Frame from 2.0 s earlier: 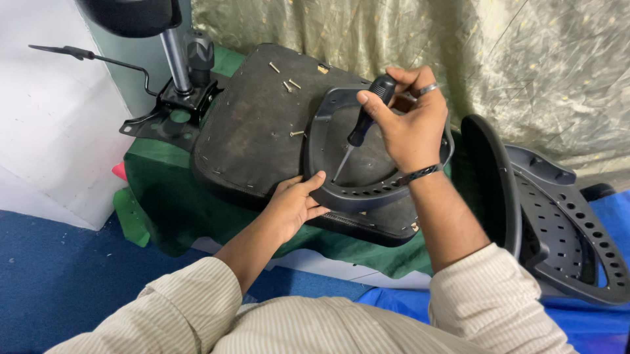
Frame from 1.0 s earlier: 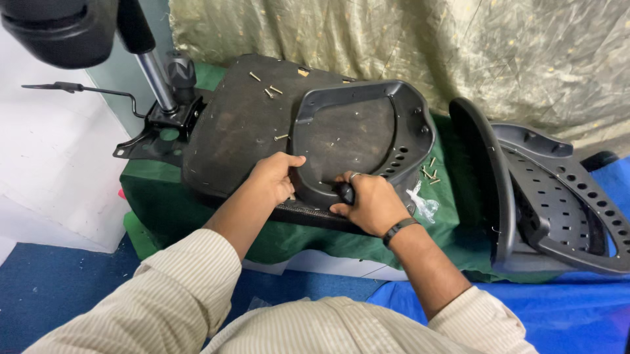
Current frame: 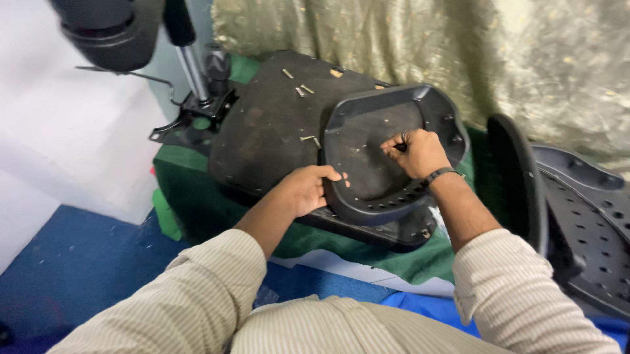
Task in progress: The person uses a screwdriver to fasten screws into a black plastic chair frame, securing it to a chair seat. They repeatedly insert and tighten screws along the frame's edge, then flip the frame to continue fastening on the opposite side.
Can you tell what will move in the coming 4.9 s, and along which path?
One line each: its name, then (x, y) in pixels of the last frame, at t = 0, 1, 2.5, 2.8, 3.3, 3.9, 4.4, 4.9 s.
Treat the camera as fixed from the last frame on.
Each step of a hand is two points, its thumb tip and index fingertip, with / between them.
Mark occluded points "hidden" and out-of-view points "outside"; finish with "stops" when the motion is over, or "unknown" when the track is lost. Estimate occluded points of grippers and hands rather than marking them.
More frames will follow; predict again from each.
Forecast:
black-handled screwdriver: (402, 148) (391, 170) (389, 173) (389, 173) (387, 174) (391, 174) (434, 124) (398, 145)
left hand: (337, 176)/(343, 175) (338, 175)/(344, 174) (339, 175)/(347, 174) (340, 176)/(348, 176) (340, 178)/(349, 174) (336, 175)/(344, 172) (336, 165)/(345, 168) (329, 157)/(348, 166)
right hand: (387, 151)/(387, 146) (347, 159)/(347, 160) (346, 158)/(346, 163) (344, 161)/(347, 169) (340, 166)/(347, 172) (346, 163)/(343, 162) (446, 46)/(448, 76) (401, 116)/(411, 100)

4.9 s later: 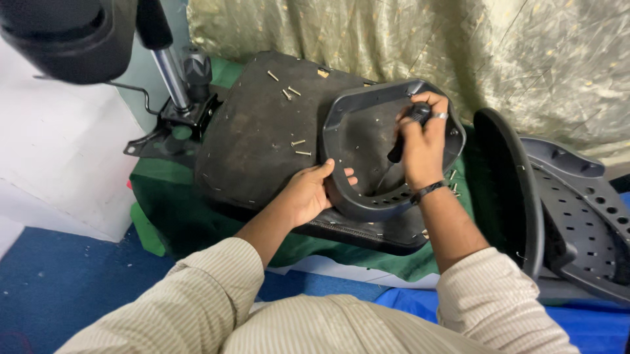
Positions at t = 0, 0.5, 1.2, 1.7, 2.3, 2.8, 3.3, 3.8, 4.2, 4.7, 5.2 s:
black-handled screwdriver: (401, 146) (393, 125) (382, 121) (383, 121) (373, 113) (369, 107) (375, 109) (373, 113) (377, 115) (373, 118) (373, 120)
left hand: (329, 159)/(348, 168) (330, 159)/(349, 168) (329, 160)/(347, 169) (330, 160)/(348, 169) (340, 170)/(352, 173) (340, 173)/(349, 172) (341, 173)/(350, 170) (340, 173)/(345, 171) (340, 172)/(348, 170) (336, 170)/(341, 167) (333, 163)/(344, 168)
right hand: (402, 116)/(413, 100) (398, 108)/(439, 69) (386, 107)/(420, 71) (390, 106)/(424, 70) (382, 102)/(386, 63) (361, 86)/(390, 63) (375, 79)/(402, 83) (375, 88)/(375, 86) (383, 103)/(383, 82) (379, 95)/(390, 82) (376, 91)/(400, 94)

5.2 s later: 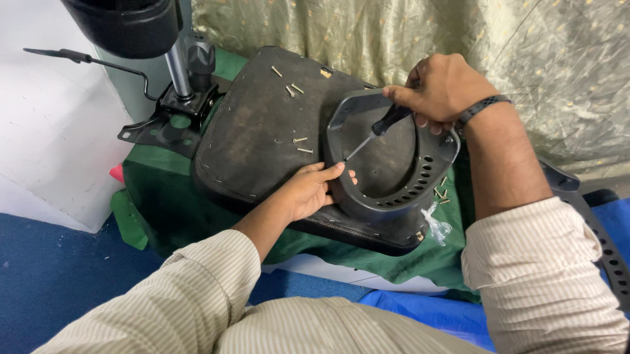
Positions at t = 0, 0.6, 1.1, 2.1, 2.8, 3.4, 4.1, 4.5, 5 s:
left hand: (340, 162)/(349, 168) (336, 163)/(337, 158) (336, 165)/(328, 159) (337, 166)/(340, 159) (336, 164)/(338, 158) (336, 164)/(338, 158) stops
right hand: (391, 94)/(412, 99) (396, 95)/(408, 93) (386, 99)/(396, 86) (393, 101)/(398, 87) (399, 104)/(384, 88) (373, 93)/(387, 87) (370, 84)/(403, 106) (381, 107)/(387, 98) (390, 116)/(388, 95)

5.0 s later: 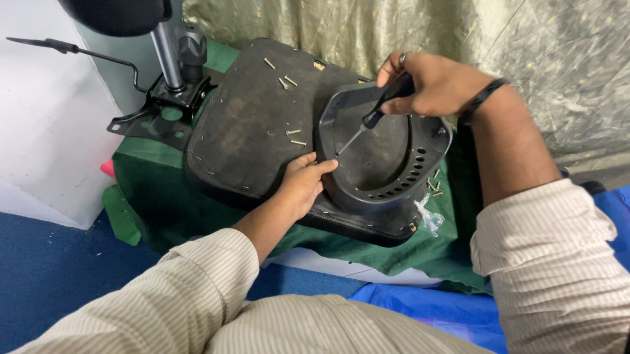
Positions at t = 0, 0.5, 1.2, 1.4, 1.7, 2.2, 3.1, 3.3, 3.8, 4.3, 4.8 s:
black-handled screwdriver: (375, 114) (370, 110) (423, 90) (380, 148) (354, 185) (373, 211) hidden hidden (379, 167) stops
black plastic loop frame with holes: (383, 148) (383, 148) (381, 147) (386, 149) (382, 146) (380, 154) (380, 159) stops
right hand: (385, 107)/(383, 86) (382, 99)/(378, 88) (412, 87)/(421, 71) (361, 155)/(383, 160) (342, 205)/(366, 189) (364, 236)/(364, 196) (359, 148)/(360, 141) (355, 143)/(356, 138) (341, 149)/(340, 149) (341, 152)/(339, 152) (338, 155)/(339, 158)

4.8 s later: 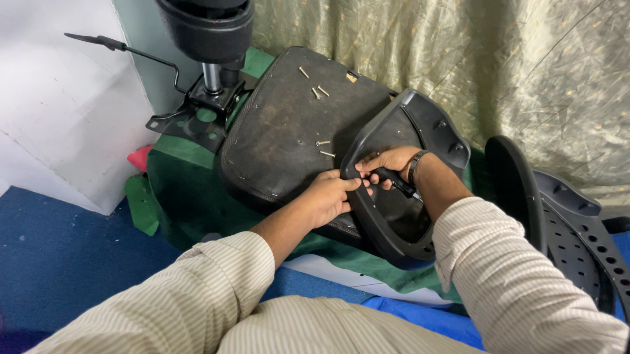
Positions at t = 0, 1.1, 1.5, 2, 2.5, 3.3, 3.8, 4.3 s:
black-handled screwdriver: (399, 182) (418, 155) (421, 133) (401, 121) (398, 122) (381, 118) (385, 118) (386, 115)
right hand: (358, 169)/(359, 172) (414, 132)/(425, 119) (425, 114)/(461, 91) (402, 103)/(437, 77) (399, 104)/(431, 73) (376, 92)/(397, 65) (380, 91)/(403, 71) (395, 88)/(401, 64)

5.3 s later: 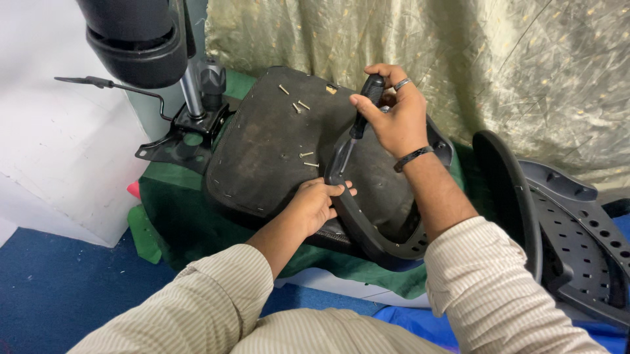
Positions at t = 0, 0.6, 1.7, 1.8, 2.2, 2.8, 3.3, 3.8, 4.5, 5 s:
black-handled screwdriver: (360, 123) (368, 125) (351, 123) (354, 123) (358, 125) (362, 126) (367, 132) stops
right hand: (355, 99)/(370, 72) (379, 102)/(382, 71) (344, 96)/(357, 73) (354, 88)/(362, 70) (374, 99)/(379, 76) (369, 107)/(371, 76) (362, 112)/(385, 85) (351, 119)/(363, 88) (359, 131)/(360, 105) (368, 127)/(363, 111)

